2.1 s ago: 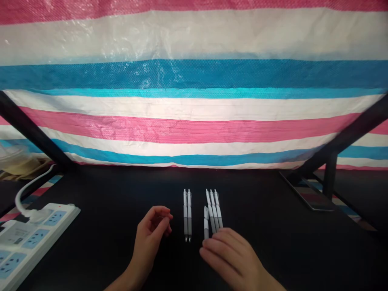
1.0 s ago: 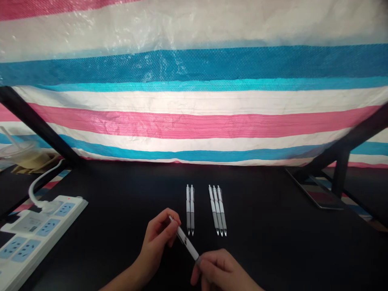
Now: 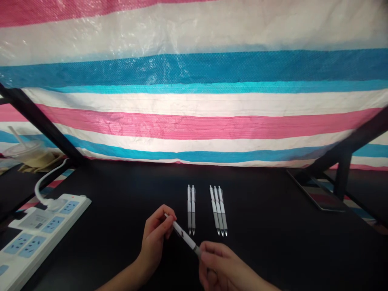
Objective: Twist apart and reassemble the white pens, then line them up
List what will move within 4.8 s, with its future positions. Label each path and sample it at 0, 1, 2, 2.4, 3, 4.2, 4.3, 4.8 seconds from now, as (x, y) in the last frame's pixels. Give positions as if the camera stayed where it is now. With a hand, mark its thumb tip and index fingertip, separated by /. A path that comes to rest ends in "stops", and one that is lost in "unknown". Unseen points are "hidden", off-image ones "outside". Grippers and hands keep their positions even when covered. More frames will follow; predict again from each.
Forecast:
white pen with grey grip: (188, 239) (186, 237) (176, 224) (192, 240) (194, 243) (188, 232) stops
left hand: (173, 213)/(173, 222) (169, 213)/(170, 219) (155, 202)/(157, 207) (174, 214)/(174, 219) (179, 220)/(176, 225) (172, 216)/(167, 220) stops
right hand: (199, 243)/(197, 262) (200, 244)/(201, 260) (204, 247)/(212, 257) (204, 246)/(209, 258) (205, 239)/(204, 266) (204, 237)/(205, 255) (203, 236)/(201, 258) (198, 243)/(202, 247)

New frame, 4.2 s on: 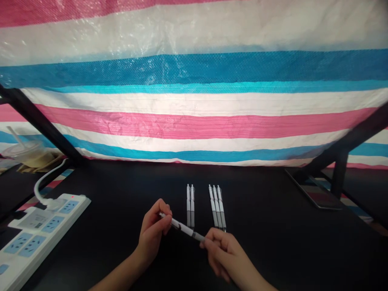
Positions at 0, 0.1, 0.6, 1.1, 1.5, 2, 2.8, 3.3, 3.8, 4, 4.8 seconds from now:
white pen with grey grip: (187, 230) (186, 231) (185, 232) (185, 233) (185, 232) (187, 230) (182, 226) (182, 227) (181, 226) (180, 226) (185, 209)
left hand: (171, 214)/(166, 218) (170, 214)/(165, 218) (170, 215)/(165, 219) (170, 216)/(167, 220) (171, 215)/(167, 219) (181, 218)/(183, 213) (181, 208)/(179, 193) (181, 207)/(179, 194) (179, 204)/(176, 190) (179, 205)/(177, 191) (189, 193)/(183, 180)
right hand: (203, 235)/(204, 253) (202, 234)/(200, 255) (197, 241)/(201, 245) (201, 235)/(199, 252) (198, 241)/(197, 254) (196, 251)/(195, 268) (204, 248)/(188, 242) (204, 245)/(186, 244) (205, 246)/(187, 245) (204, 247)/(187, 247) (201, 267)/(191, 257)

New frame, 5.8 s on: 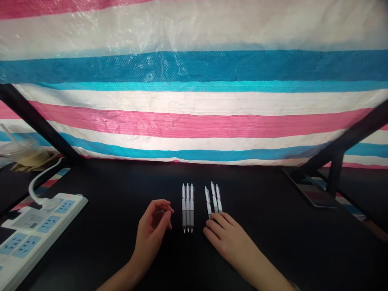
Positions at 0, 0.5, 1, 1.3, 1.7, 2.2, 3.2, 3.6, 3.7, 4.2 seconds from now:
white pen with grey grip: (209, 211) (219, 227) (188, 233) (186, 233) (187, 240) (180, 236) (180, 233) (180, 231) (179, 229) (174, 222)
left hand: (171, 209)/(170, 205) (169, 207)/(168, 203) (173, 209)/(177, 211) (175, 214)/(181, 215) (172, 218)/(177, 224) (165, 214)/(170, 220) (164, 213)/(169, 217) (162, 211)/(167, 215) (160, 210)/(165, 213) (152, 205)/(158, 207)
right hand: (210, 229)/(204, 232) (228, 227)/(229, 224) (200, 245)/(200, 244) (196, 244)/(187, 262) (191, 256)/(192, 265) (196, 242)/(195, 267) (197, 244)/(196, 255) (199, 250)/(206, 249) (201, 249)/(206, 249) (207, 247)/(210, 245)

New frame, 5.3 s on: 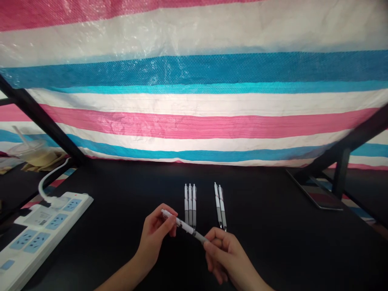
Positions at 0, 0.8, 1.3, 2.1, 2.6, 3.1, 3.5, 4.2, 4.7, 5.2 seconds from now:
left hand: (174, 215)/(176, 218) (171, 211)/(172, 217) (173, 215)/(174, 221) (172, 217)/(173, 222) (171, 218)/(172, 222) (172, 218)/(173, 223) (172, 216)/(174, 220) (180, 214)/(183, 206) (179, 210)/(174, 191) (181, 212)/(178, 194)
right hand: (201, 238)/(205, 247) (200, 243)/(200, 251) (207, 236)/(210, 269) (200, 244)/(203, 255) (202, 243)/(201, 247) (202, 241)/(200, 253) (199, 247)/(202, 257) (200, 239)/(196, 251) (199, 240)/(192, 245) (203, 235)/(193, 241)

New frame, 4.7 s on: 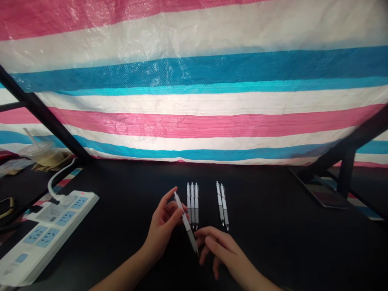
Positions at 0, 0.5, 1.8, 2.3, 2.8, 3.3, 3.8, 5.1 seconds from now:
white pen with grey grip: (186, 223) (187, 227) (187, 230) (185, 229) (185, 206) stops
white pen with grey grip: (220, 204) (220, 204) (220, 204) (220, 204) (220, 204) (221, 203) (213, 210) (189, 238)
left hand: (181, 207)/(177, 189) (184, 209)/(181, 193) (183, 207)/(178, 195) (183, 207)/(178, 195) (189, 192)/(185, 181) (190, 215)/(192, 215) (196, 241)/(204, 245) (179, 216)/(176, 219)
right hand: (202, 236)/(195, 241) (205, 232)/(196, 238) (204, 232)/(196, 238) (204, 234)/(197, 240) (205, 236)/(197, 240) (232, 226)/(214, 210) (216, 232)/(213, 234) (201, 242)/(196, 265)

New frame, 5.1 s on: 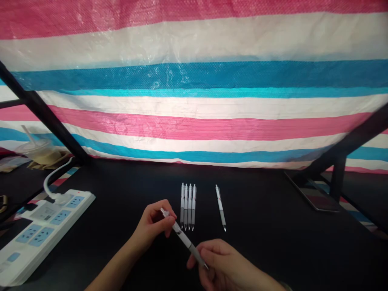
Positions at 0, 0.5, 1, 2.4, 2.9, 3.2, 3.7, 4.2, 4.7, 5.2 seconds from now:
white pen with grey grip: (184, 238) (187, 232) (187, 234) (189, 232) (193, 239) (193, 238) (194, 240) (190, 241) stops
left hand: (175, 216)/(172, 219) (177, 216)/(173, 219) (179, 227)/(175, 224) (171, 225)/(165, 220) (172, 240)/(165, 229) (169, 237)/(163, 228) (169, 240)/(164, 230) (172, 240)/(163, 230) (174, 242)/(165, 230) (176, 241)/(166, 229)
right hand: (197, 242)/(191, 265) (196, 244)/(197, 249) (198, 239)/(205, 251) (208, 226)/(211, 247) (225, 240)/(230, 244) (235, 240)/(241, 244) (239, 238)/(244, 244) (211, 245)/(210, 246) (208, 239)/(210, 265) (200, 244)/(200, 250)

